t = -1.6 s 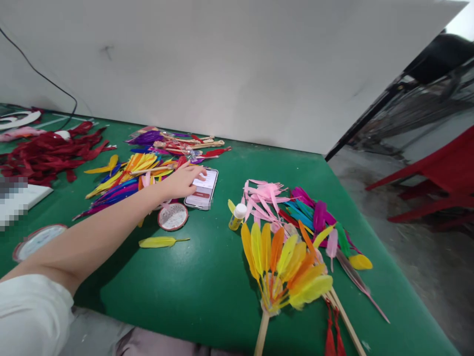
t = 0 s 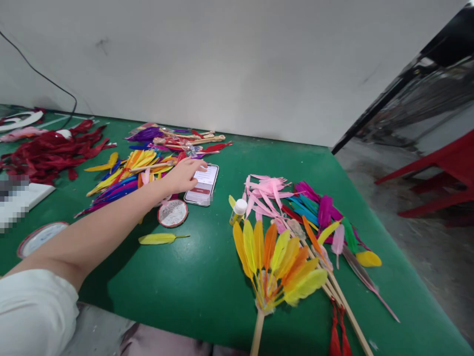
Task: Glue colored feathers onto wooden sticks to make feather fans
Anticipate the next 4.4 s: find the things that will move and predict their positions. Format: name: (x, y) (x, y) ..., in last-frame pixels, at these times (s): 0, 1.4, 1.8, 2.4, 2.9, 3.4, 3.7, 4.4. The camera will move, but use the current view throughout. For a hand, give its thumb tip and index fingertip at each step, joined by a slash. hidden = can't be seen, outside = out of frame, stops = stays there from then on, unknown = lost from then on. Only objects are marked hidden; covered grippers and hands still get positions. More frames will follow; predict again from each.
yellow and orange feather fan: hidden hidden hidden (252, 275) (192, 258) (156, 256) (154, 252) (177, 265)
golden yellow feather: hidden hidden hidden outside outside (269, 252) (260, 231) (246, 201)
left hand: (194, 179)/(207, 170) (197, 189)/(212, 178) (198, 185)/(210, 173) (222, 328)/(222, 338) (197, 344)/(192, 350) (177, 328)/(164, 347) (171, 323)/(164, 338) (189, 344)/outside

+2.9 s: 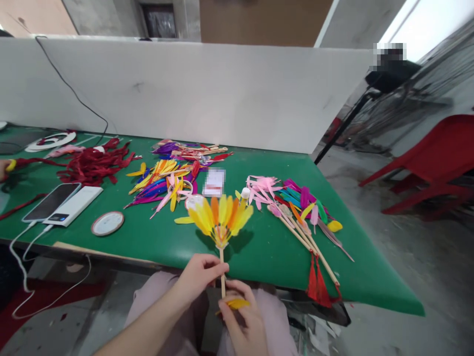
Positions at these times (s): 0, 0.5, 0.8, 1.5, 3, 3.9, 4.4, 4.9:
yellow and orange feather fan: (221, 222) (199, 222) (196, 221) (211, 229) (236, 203) stops
golden yellow feather: (236, 304) (267, 211) (261, 203) (251, 189) (246, 203) (235, 195) (248, 209) (253, 216)
yellow and white glue stick: (244, 196) (244, 196) (244, 196) (242, 201) (268, 195) (305, 207) (278, 210) (278, 211)
left hand: (231, 264)/(226, 276) (217, 259)/(208, 275) (213, 257)/(207, 271) (225, 267)/(218, 283) (242, 183)/(245, 204) (237, 197)/(242, 201) (251, 208)/(257, 203) (255, 214)/(261, 209)
right hand: (226, 302)/(219, 304) (252, 222)/(252, 218) unknown

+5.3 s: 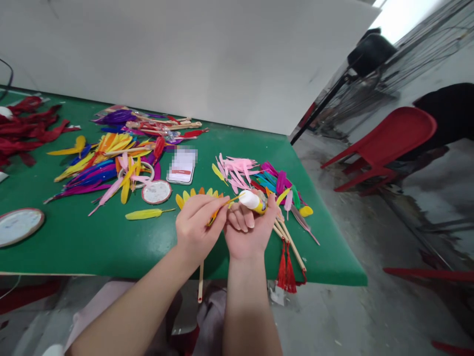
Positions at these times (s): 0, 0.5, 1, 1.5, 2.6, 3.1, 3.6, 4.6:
golden yellow feather: (217, 213) (218, 214) (220, 215) (218, 216) (220, 211) (224, 213) (225, 213) (213, 192)
yellow and white glue stick: (253, 201) (250, 201) (251, 201) (250, 202) (252, 201) (252, 201) (251, 202) (276, 187)
left hand: (223, 208)/(230, 200) (223, 208)/(229, 199) (225, 210)/(232, 203) (224, 208)/(231, 200) (225, 208)/(231, 198) (228, 211)/(236, 201) (229, 212)/(236, 202) (211, 198)/(217, 191)
right hand: (273, 192)/(255, 197) (268, 191)/(250, 193) (269, 193)/(252, 192) (267, 192)/(250, 193) (272, 192)/(253, 194) (274, 192)/(253, 195) (273, 191)/(252, 197) (267, 183)/(265, 178)

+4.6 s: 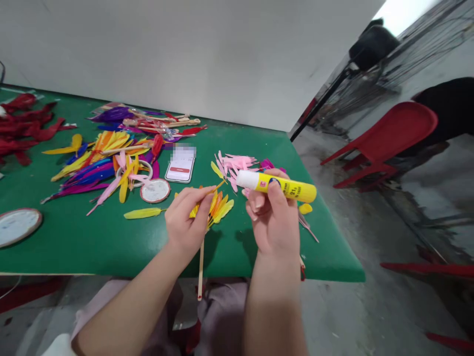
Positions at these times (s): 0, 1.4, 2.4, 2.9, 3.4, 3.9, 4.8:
golden yellow feather: (213, 192) (238, 216) (226, 205) (231, 209) stops
yellow and white glue stick: (276, 186) (284, 205) (271, 197) stops
left hand: (210, 198)/(217, 190) (237, 219)/(245, 212) (225, 206)/(231, 201) (231, 213)/(238, 208) stops
right hand: (268, 183)/(265, 177) (297, 192)/(277, 200) (271, 196)/(272, 187) (280, 190)/(266, 188) (280, 188)/(263, 186) (281, 190)/(267, 186) (280, 191)/(267, 193)

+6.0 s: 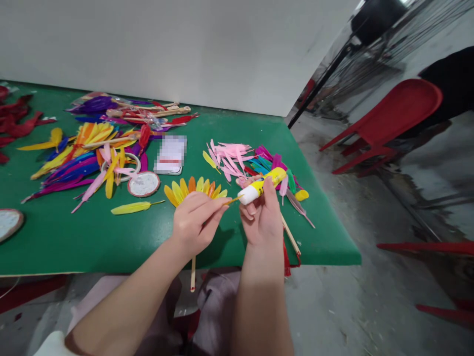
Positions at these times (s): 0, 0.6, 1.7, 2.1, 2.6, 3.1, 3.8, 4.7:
golden yellow feather: (226, 204) (225, 202) (227, 202) (223, 199) (211, 190) (217, 196) stops
yellow and white glue stick: (261, 185) (260, 186) (255, 187) (254, 188) (255, 181) (252, 181) stops
left hand: (223, 207)/(232, 201) (226, 206)/(233, 199) (225, 208)/(236, 197) (221, 206)/(228, 197) (212, 193)/(213, 192) (221, 199)/(220, 198) stops
right hand: (269, 173)/(257, 180) (270, 171)/(257, 180) (267, 172)/(252, 182) (265, 173)/(250, 181) (255, 178)/(255, 178) (257, 173)/(251, 181) (259, 171)/(250, 183) (253, 173)/(249, 182)

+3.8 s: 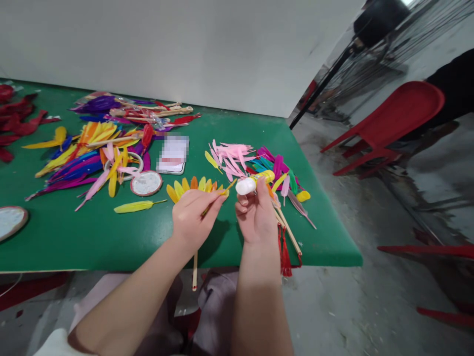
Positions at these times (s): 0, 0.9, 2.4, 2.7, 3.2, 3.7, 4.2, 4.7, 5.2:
golden yellow feather: (221, 194) (220, 194) (220, 195) (221, 197) (221, 195) (225, 199) (223, 196) (227, 202) (212, 189)
yellow and white glue stick: (255, 182) (252, 182) (263, 177) (263, 177) (263, 178) (263, 178) (262, 179) (261, 180) (259, 182)
left hand: (222, 200)/(224, 197) (222, 197)/(224, 196) (221, 198)/(227, 193) (223, 200)/(228, 194) (221, 200)/(227, 194) (225, 204)/(231, 196) (224, 201)/(228, 194) (227, 205)/(233, 198) (212, 192)/(217, 186)
right hand: (262, 172)/(253, 183) (256, 173)/(252, 182) (258, 177)/(255, 167) (260, 177)/(257, 168) (262, 176)/(257, 170) (262, 176)/(255, 169) (261, 175)/(254, 172) (263, 175)/(254, 174) (255, 180)/(257, 171)

